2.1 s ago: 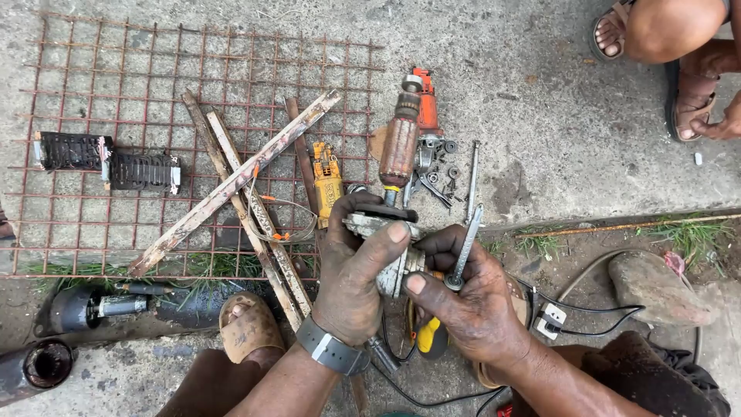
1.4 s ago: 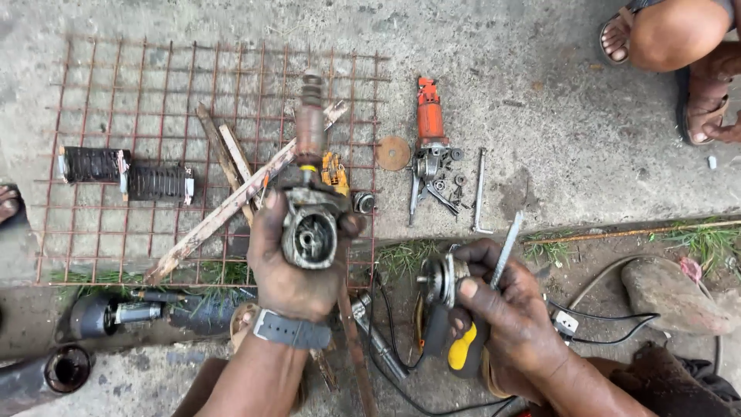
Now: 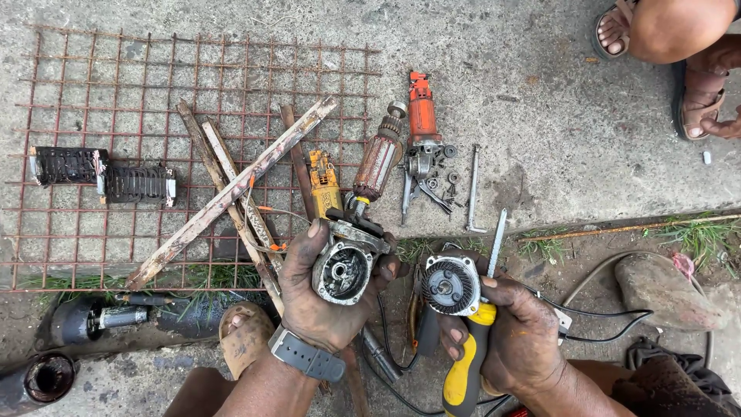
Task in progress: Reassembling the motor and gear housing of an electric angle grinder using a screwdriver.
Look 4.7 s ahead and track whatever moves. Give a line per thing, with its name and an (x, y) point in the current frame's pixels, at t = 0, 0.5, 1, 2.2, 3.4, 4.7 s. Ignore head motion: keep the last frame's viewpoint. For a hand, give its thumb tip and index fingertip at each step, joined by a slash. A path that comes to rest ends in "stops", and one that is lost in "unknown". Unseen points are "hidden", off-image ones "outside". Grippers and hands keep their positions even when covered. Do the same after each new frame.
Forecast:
motor armature with metal gear housing: (358, 211) (360, 210) (362, 210) (366, 212) (376, 217) (365, 225)
bevel gear and spindle assembly: (449, 285) (442, 283) (440, 283) (503, 252) (495, 257) (478, 258)
yellow and black screwdriver: (482, 315) (481, 313) (481, 313) (536, 296) (529, 298) (516, 297)
left hand: (317, 230)/(349, 214) (320, 229)/(349, 215) (325, 228)/(351, 214) (325, 226)/(348, 215) (334, 235)/(358, 217) (325, 233)/(354, 221)
right hand: (491, 286)/(457, 281) (475, 296)/(452, 253) (471, 297)/(452, 255) (542, 270)/(526, 250) (532, 272)/(519, 239) (512, 271)/(502, 247)

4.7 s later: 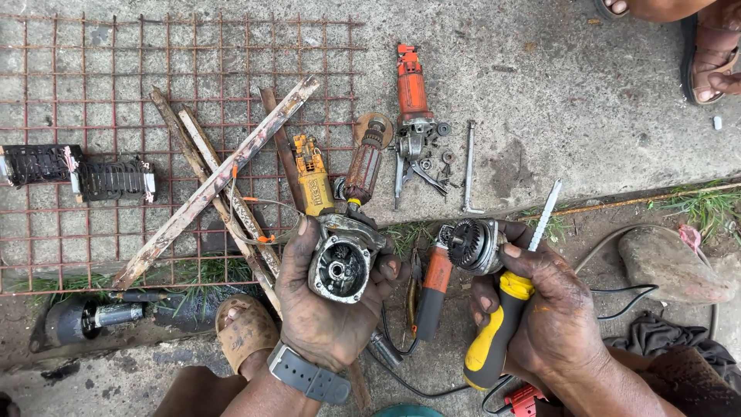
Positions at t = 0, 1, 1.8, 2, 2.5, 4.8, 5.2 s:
motor armature with metal gear housing: (351, 215) (381, 277) (393, 290) (390, 288) (380, 285) (363, 137) (363, 137)
bevel gear and spindle assembly: (475, 246) (468, 249) (468, 251) (467, 251) (464, 252) (580, 273) (640, 243)
yellow and black screwdriver: (516, 286) (507, 288) (508, 289) (508, 290) (505, 291) (620, 326) (668, 314)
left hand: (307, 227)/(339, 212) (316, 308)/(376, 265) (326, 322)/(391, 278) (324, 320)/(388, 279) (323, 316)/(369, 283) (326, 145)/(296, 142) (318, 177)/(294, 173)
right hand: (512, 259)/(501, 233) (505, 261)/(485, 240) (502, 262)/(483, 242) (502, 263)/(484, 242) (503, 263)/(484, 243) (633, 277)/(555, 285) (713, 270)/(637, 242)

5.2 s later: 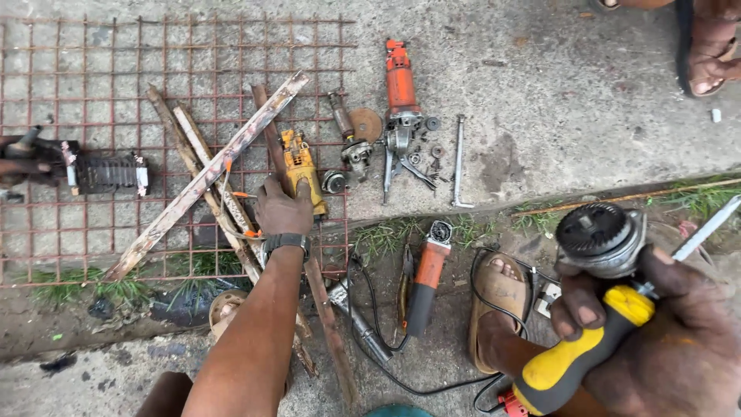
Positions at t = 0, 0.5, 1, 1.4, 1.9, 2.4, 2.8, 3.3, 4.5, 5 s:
bevel gear and spindle assembly: (600, 240) (623, 260) (643, 277) (562, 251) (470, 282) (433, 290) (435, 284) (434, 285) (413, 287) (442, 331)
yellow and black screwdriver: (626, 307) (649, 322) (668, 336) (594, 304) (533, 315) (498, 323) (495, 320) (488, 320) (511, 335) (501, 354)
orange and black angle grinder: (428, 276) (428, 276) (434, 276) (425, 312) (369, 378) (381, 365) (378, 362) (380, 364) (382, 381) (394, 405)
left hand: (302, 184)/(279, 181) (433, 278)/(406, 272) (436, 295)/(415, 277) (435, 311)/(410, 277) (420, 366)/(367, 310) (427, 384)/(362, 319) (435, 374)/(366, 316) (436, 374)/(365, 315) (426, 400)/(395, 322) outside/(401, 332)

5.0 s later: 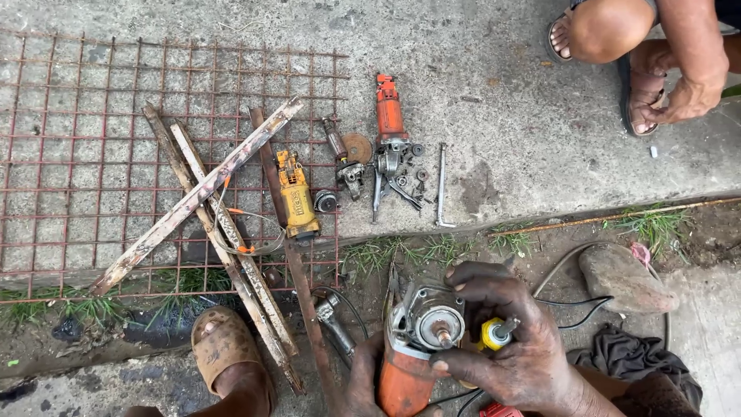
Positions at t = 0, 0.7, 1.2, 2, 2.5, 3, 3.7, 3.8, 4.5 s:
bevel gear and spindle assembly: (439, 323) (438, 319) (443, 329) (443, 325) (425, 313) (406, 295) (398, 317) (397, 314) (417, 319)
yellow and black screwdriver: (494, 334) (490, 331) (493, 331) (496, 327) (469, 351) (450, 357) (445, 364) (447, 357) (464, 337)
orange and black angle grinder: (406, 379) (409, 379) (413, 388) (415, 386) (404, 378) (400, 364) (396, 390) (397, 391) (392, 374)
left hand: (438, 409)/(398, 332) (435, 412)/(398, 338) (425, 384)/(422, 335) (437, 382)/(430, 327) (439, 407)/(392, 333) (418, 385)/(385, 326) (396, 358)/(384, 308) (397, 357)/(386, 308) (417, 377)/(373, 316)
right hand: (439, 365)/(461, 297) (431, 369)/(459, 283) (441, 361)/(437, 302) (448, 374)/(442, 290) (455, 345)/(438, 290) (430, 354)/(416, 307) (423, 377)/(408, 322) (424, 371)/(412, 320) (416, 348)/(437, 297)

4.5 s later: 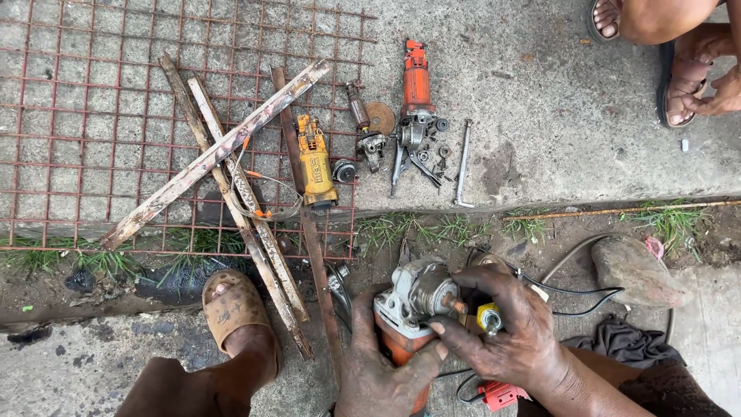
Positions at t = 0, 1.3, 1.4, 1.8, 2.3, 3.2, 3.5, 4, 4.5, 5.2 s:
bevel gear and spindle assembly: (440, 295) (440, 313) (441, 314) (425, 311) (421, 303) (423, 303) (426, 306) (426, 318) (416, 312) (436, 294)
yellow and black screwdriver: (490, 319) (495, 329) (501, 331) (491, 332) (487, 319) (482, 312) (483, 313) (485, 321) (488, 322) (475, 338)
orange and black angle grinder: (409, 347) (423, 378) (425, 379) (419, 378) (416, 375) (417, 379) (417, 381) (418, 382) (409, 376) (390, 322)
left hand: (434, 353)/(393, 288) (432, 355)/(416, 292) (433, 356)/(417, 293) (418, 347)/(408, 292) (406, 338)/(413, 295) (420, 352)/(417, 299) (421, 353)/(415, 298) (406, 342)/(409, 301) (414, 337)/(395, 297) (440, 323)/(373, 274)
right hand: (436, 324)/(465, 275) (430, 354)/(453, 281) (448, 348)/(471, 269) (459, 344)/(460, 277) (455, 332)/(444, 272) (449, 321)/(440, 275) (450, 322)/(442, 280) (451, 333)/(440, 293) (455, 331)/(447, 278) (462, 306)/(472, 304)

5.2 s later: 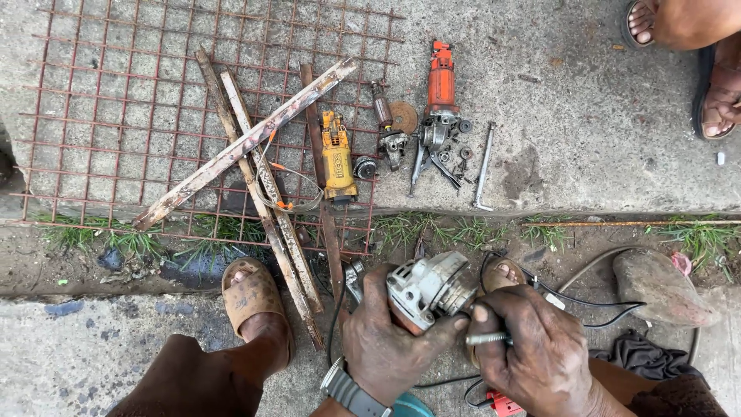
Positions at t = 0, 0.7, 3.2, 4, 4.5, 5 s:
bevel gear and spindle assembly: (455, 292) (458, 283) (384, 298) (453, 332) (393, 283) (380, 268)
yellow and black screwdriver: (492, 338) (489, 319) (467, 375) (454, 290) (482, 295) (448, 329)
orange and black angle grinder: (408, 316) (406, 306) (412, 369) (453, 401) (414, 364) (409, 350)
left hand: (457, 321)/(393, 268) (458, 311)/(391, 252) (406, 317)/(405, 301) (471, 352)/(466, 332) (414, 302)/(409, 291) (409, 288)/(401, 268)
right hand: (481, 306)/(491, 304) (475, 313)/(485, 322) (459, 384)/(459, 373) (437, 320)/(438, 317) (440, 277)/(426, 264) (411, 348)/(414, 281)

